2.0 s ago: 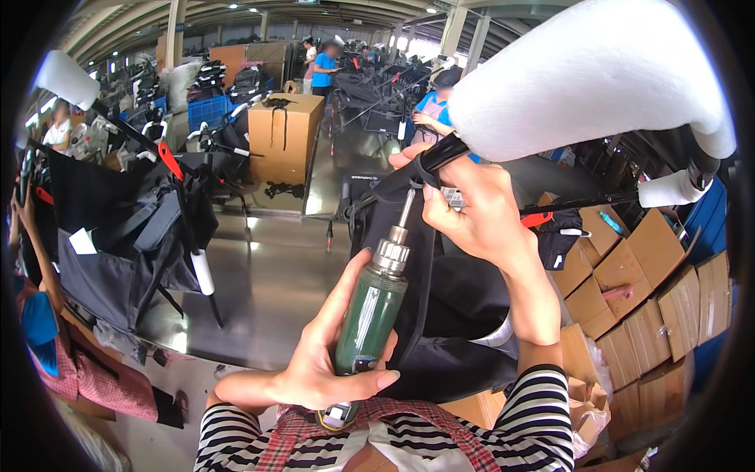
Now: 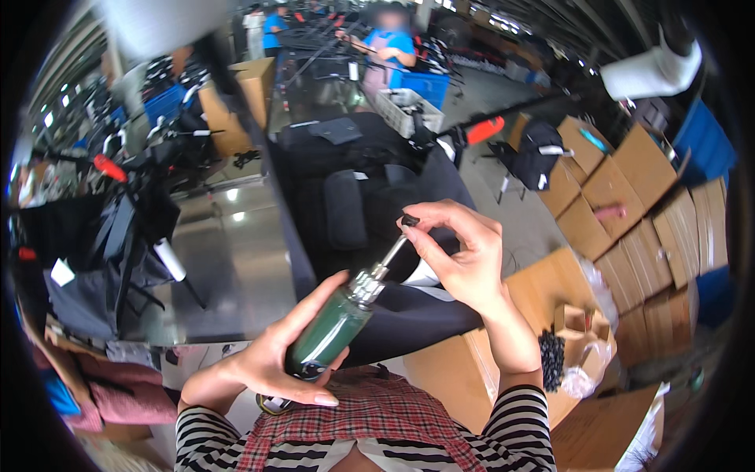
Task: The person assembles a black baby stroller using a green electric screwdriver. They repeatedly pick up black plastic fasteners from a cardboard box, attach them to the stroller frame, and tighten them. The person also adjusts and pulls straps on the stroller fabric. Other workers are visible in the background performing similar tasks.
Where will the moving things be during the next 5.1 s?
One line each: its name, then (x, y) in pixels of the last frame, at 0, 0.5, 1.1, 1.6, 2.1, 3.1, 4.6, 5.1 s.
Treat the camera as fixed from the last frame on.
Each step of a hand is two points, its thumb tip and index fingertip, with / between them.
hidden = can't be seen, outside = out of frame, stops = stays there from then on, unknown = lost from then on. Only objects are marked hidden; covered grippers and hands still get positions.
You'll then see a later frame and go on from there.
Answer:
green electric screwdriver: (328, 333) (273, 339) (173, 284) (127, 261) (172, 252) (190, 188) (253, 270) (259, 269)
black baby stroller: (372, 230) (372, 230) (372, 230) (372, 230) (363, 210) (365, 203) (352, 215) (349, 216)
small black plastic fastener: (409, 221) (338, 224) (160, 134) (102, 130) (169, 130) (162, 59) (264, 149) (262, 149)
left hand: (337, 404)/(339, 274) (272, 412)/(289, 284) (171, 354)/(177, 214) (125, 321)/(135, 213) (168, 295)/(176, 203) (205, 204)/(165, 134) (292, 327)/(240, 219) (306, 321)/(239, 218)
right hand: (410, 232)/(409, 212) (346, 230)/(340, 214) (245, 298)/(224, 243) (174, 182)/(172, 173) (315, 124)/(309, 97) (277, 139)/(284, 134) (276, 141)/(266, 111) (274, 143)/(259, 109)

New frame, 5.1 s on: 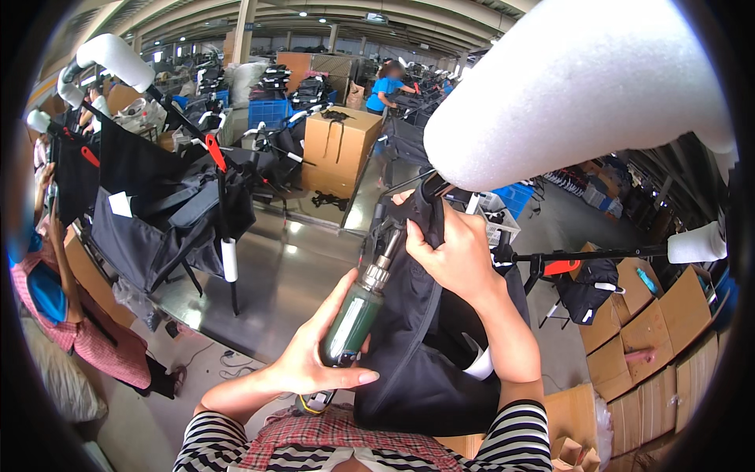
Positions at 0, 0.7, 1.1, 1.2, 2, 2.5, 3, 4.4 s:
green electric screwdriver: (353, 323) (372, 321) (328, 335) (289, 359) (397, 340) (406, 330) (416, 333) (422, 336)
black baby stroller: (436, 307) (449, 307) (442, 321) (476, 290) stops
black strap with buckle: hidden hidden hidden hidden hidden (424, 321) (388, 409) (460, 437)
left hand: (373, 381)/(351, 273) (386, 362)/(372, 269) (336, 374)/(332, 288) (296, 388)/(300, 325) (374, 388)/(425, 291) (377, 379)/(433, 286) (401, 380)/(438, 285) (407, 373)/(449, 292)
right hand: (411, 226)/(412, 192) (417, 224)/(412, 198) (425, 263)/(438, 213) (464, 282)/(478, 240) (434, 370)/(435, 366) (430, 350)/(426, 351) (411, 458)/(412, 459) outside

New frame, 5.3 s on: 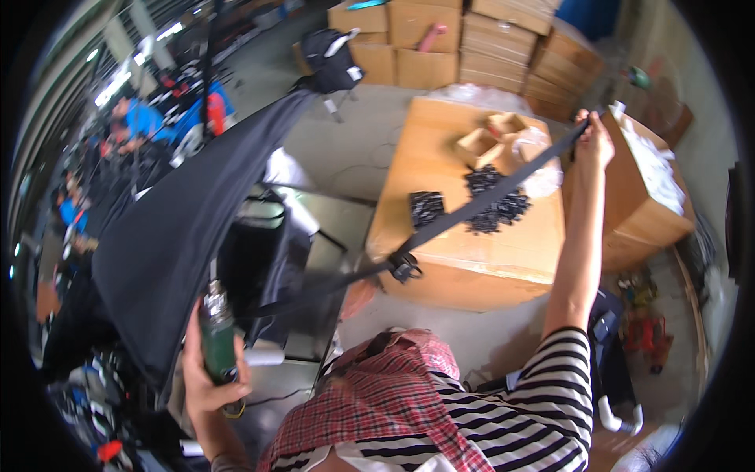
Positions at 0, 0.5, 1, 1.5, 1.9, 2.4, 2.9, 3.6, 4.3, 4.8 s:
green electric screwdriver: (219, 342) (215, 346) (219, 348) (218, 345) (226, 353) (298, 444) (335, 433) (354, 447) (298, 401) (289, 373)
black baby stroller: (212, 224) (212, 224) (204, 237) (202, 230) (208, 242) (208, 242) (214, 303) (177, 432) (177, 447) (177, 447)
black strap with buckle: (401, 260) (300, 332) (276, 309) (307, 326) (295, 293) hidden hidden hidden hidden hidden
left hand: (249, 382)/(191, 295) (254, 382)/(185, 291) (260, 387)/(188, 294) (259, 389)/(193, 293) (267, 390)/(192, 305) (330, 418)/(301, 378) (355, 429)/(316, 415) (346, 438)/(329, 434) (304, 396)/(286, 396) (280, 366)/(275, 380)
right hand: (593, 112)/(585, 112) (262, 219)/(267, 219) (249, 192)/(259, 192) (247, 177)/(261, 160) (292, 184)/(292, 157) (385, 179)/(385, 177) (239, 173)/(243, 193) (168, 345)/(172, 357) (197, 303)/(205, 305) (201, 197)/(210, 197)

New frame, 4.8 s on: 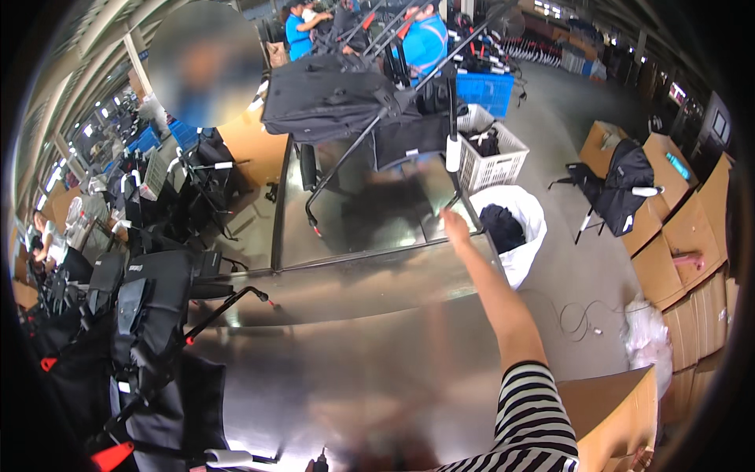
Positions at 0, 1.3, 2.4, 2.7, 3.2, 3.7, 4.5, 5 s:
green electric screwdriver: (321, 465) outside outside outside outside hidden hidden outside
black baby stroller: (360, 112) (323, 347) (398, 407) (398, 407) (398, 407) (398, 407) (398, 407) (378, 385)
left hand: (323, 465)/(301, 443) outside outside outside outside unknown
right hand: (437, 210)/(443, 216) (398, 458)/(404, 432) outside outside outside outside outside (285, 415)/(295, 401)

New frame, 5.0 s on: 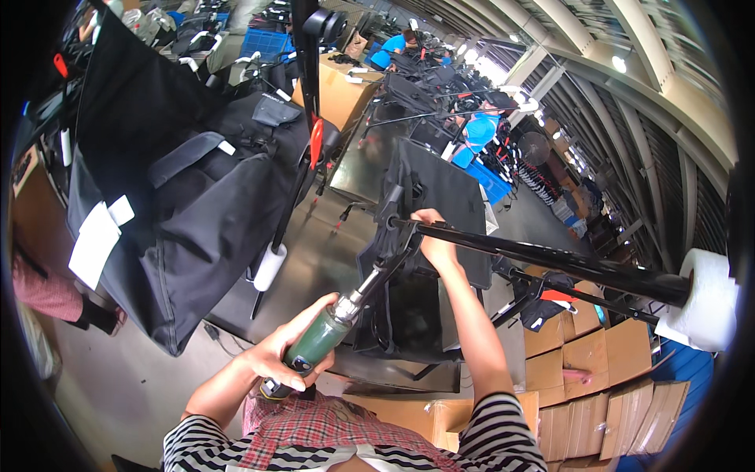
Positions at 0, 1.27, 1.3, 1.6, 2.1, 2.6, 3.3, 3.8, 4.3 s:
green electric screwdriver: (316, 342) (333, 285) (330, 281) (341, 286) (312, 353) (334, 365) (318, 343) (312, 341) (337, 361)
black baby stroller: (425, 248) (430, 247) (430, 245) (471, 240) (423, 312) (417, 308) (445, 317) (452, 307) (452, 310)
small black plastic fastener: (382, 264) (362, 199) (357, 195) (365, 189) (326, 198) (381, 220) (368, 205) (361, 209) (408, 231)
left hand: (305, 391)/(331, 293) (344, 317)/(331, 238) (344, 316)/(329, 237) (348, 320)/(340, 240) (319, 409)/(305, 289) (340, 425)/(327, 296) (317, 393)/(324, 283) (315, 392)/(305, 266) (337, 430)/(337, 276)
right hand: (412, 219)/(418, 216) (390, 183)/(394, 180) (390, 180)/(396, 177) (528, 161)/(557, 122) (410, 434)/(418, 396) (404, 340)/(424, 306) (550, 270)/(551, 250) (566, 236)/(573, 215) (494, 258)/(513, 209)

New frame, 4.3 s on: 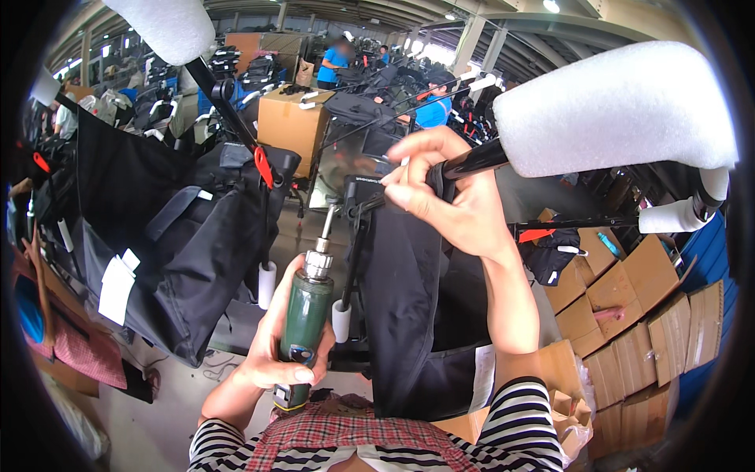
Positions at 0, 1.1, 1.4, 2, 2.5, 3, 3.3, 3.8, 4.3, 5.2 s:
green electric screwdriver: (306, 321) (362, 325) (377, 325) (374, 375) (385, 370) (385, 374) (410, 390) (392, 385) (313, 333) (286, 301)
black baby stroller: (431, 277) (429, 283) (430, 282) (413, 304) (413, 304) (413, 304) (413, 304) (413, 304) (413, 304) (435, 298)
small black plastic fastener: (333, 204) (424, 197) (426, 190) hidden hidden hidden hidden hidden hidden hidden
small black plastic fastener: hidden hidden hidden hidden hidden (510, 383) (546, 325) (471, 297) (358, 175) (315, 165)
left hand: (315, 379)/(297, 258) (395, 391)/(354, 256) (407, 380)/(362, 254) (373, 436)/(374, 301) (368, 428)/(392, 331) (395, 424)/(376, 315) (405, 440)/(417, 335) (397, 448)/(405, 330) (322, 421)/(306, 258) (291, 362)/(281, 239)
right hand: (391, 200)/(391, 157) (445, 193)/(427, 159) (444, 190)/(432, 156) (488, 218)/(489, 178) (506, 396)/(509, 395) (508, 385)/(514, 387) (538, 326)/(545, 323) (471, 303)/(473, 287) (401, 363)/(405, 319) (422, 195)/(426, 192)

